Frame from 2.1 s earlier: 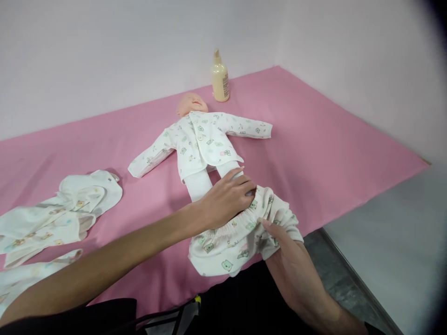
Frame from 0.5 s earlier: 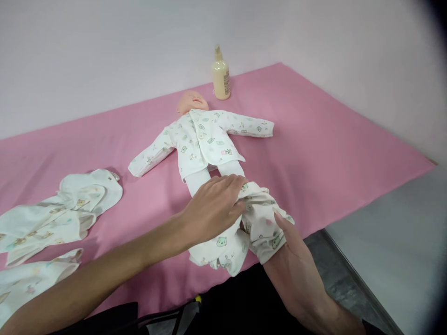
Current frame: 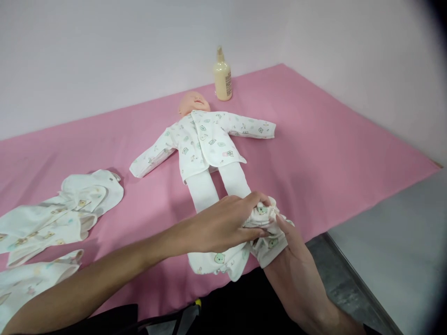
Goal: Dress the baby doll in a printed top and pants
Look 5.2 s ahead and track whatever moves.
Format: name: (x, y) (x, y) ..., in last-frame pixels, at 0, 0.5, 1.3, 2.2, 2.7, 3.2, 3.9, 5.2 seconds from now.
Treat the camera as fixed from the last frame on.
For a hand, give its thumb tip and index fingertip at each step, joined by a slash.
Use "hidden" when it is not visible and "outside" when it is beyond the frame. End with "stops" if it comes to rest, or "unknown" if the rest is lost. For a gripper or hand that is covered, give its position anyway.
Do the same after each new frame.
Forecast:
printed baby pants: (244, 242) (237, 226) (227, 223) (229, 219) (224, 212) (225, 214) (227, 215) (221, 214)
printed baby top: (205, 140) (205, 140) (205, 140) (205, 140) (205, 140) (205, 140) (205, 140) (191, 135)
left hand: (268, 230)/(270, 205) (240, 197)/(248, 184) (232, 184)/(234, 175) (199, 225)/(199, 214) (171, 186)/(178, 186) (179, 188)/(183, 185) (184, 189)/(186, 199) (155, 163)/(160, 173)
right hand: (281, 216)/(257, 200) (282, 217)/(255, 203) (263, 240)/(258, 219) (250, 197)/(241, 192) (246, 172)/(250, 173) (242, 167)/(242, 170) (242, 161)/(244, 164) (200, 153)/(200, 156)

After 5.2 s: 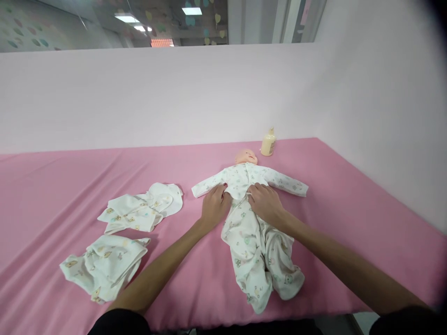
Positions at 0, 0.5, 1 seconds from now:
left hand: (224, 193)/(225, 200) (221, 194)/(221, 200) (224, 182)/(217, 192)
right hand: (253, 195)/(251, 196) (250, 191)/(248, 194) (234, 203)/(231, 201)

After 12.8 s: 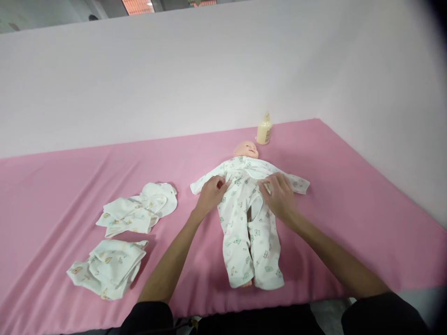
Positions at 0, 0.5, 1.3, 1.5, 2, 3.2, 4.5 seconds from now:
printed baby pants: (249, 231) (249, 234) (250, 234) (249, 234) hidden (253, 239) (253, 239)
left hand: (228, 182)/(224, 186) (220, 179)/(218, 184) (218, 193)/(219, 197) (215, 197)/(216, 202) (214, 211)/(214, 217) (234, 202)/(232, 203) (265, 185)/(265, 177)
right hand: (262, 184)/(264, 187) (230, 191)/(227, 192) (232, 185)/(229, 184) (236, 185)/(230, 184) unknown

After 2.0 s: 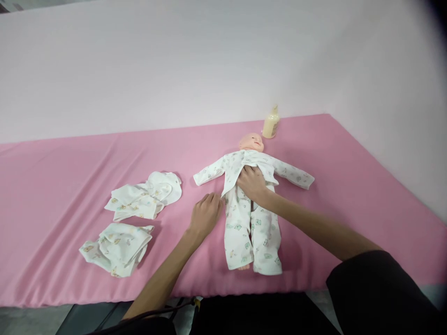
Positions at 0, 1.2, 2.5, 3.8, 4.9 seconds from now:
printed baby top: (249, 161) (252, 167) (251, 164) (253, 169) (253, 171)
left hand: (218, 200)/(218, 206) (239, 192)/(236, 193) (269, 177)/(271, 169) (245, 190)/(243, 176) (238, 197)/(243, 192)

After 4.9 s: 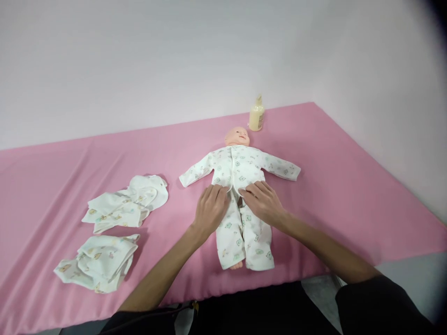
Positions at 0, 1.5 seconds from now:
left hand: (225, 197)/(229, 191) (221, 162)/(230, 163)
right hand: (249, 195)/(241, 195) (263, 194)/(261, 180)

